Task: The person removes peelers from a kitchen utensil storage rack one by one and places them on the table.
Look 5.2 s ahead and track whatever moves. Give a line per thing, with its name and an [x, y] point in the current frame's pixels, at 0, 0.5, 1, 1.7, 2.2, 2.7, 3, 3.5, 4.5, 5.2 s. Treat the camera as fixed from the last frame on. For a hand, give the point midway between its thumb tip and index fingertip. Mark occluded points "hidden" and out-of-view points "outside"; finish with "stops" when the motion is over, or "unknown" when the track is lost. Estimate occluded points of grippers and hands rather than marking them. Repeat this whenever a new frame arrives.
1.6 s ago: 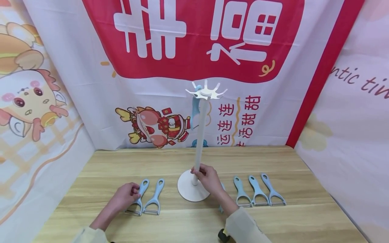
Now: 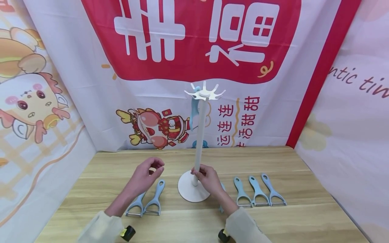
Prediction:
light blue peeler: [194, 109] [194, 109] [194, 109] [194, 109] [194, 109] [194, 106] [192, 102] [188, 99] [179, 118] [171, 130]
left hand: [161, 165] [171, 153] [179, 136] [188, 112] [193, 107] [194, 107] [193, 104] [190, 101] [179, 118] [171, 131]

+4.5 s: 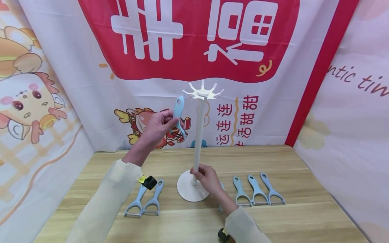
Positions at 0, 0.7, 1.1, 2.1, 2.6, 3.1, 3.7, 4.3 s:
light blue peeler: [177, 118] [169, 130] [166, 137] [156, 156] [151, 166] [143, 174] [129, 183] [121, 193]
left hand: [177, 118] [170, 131] [166, 137] [157, 156] [150, 165] [142, 173] [129, 183] [121, 191]

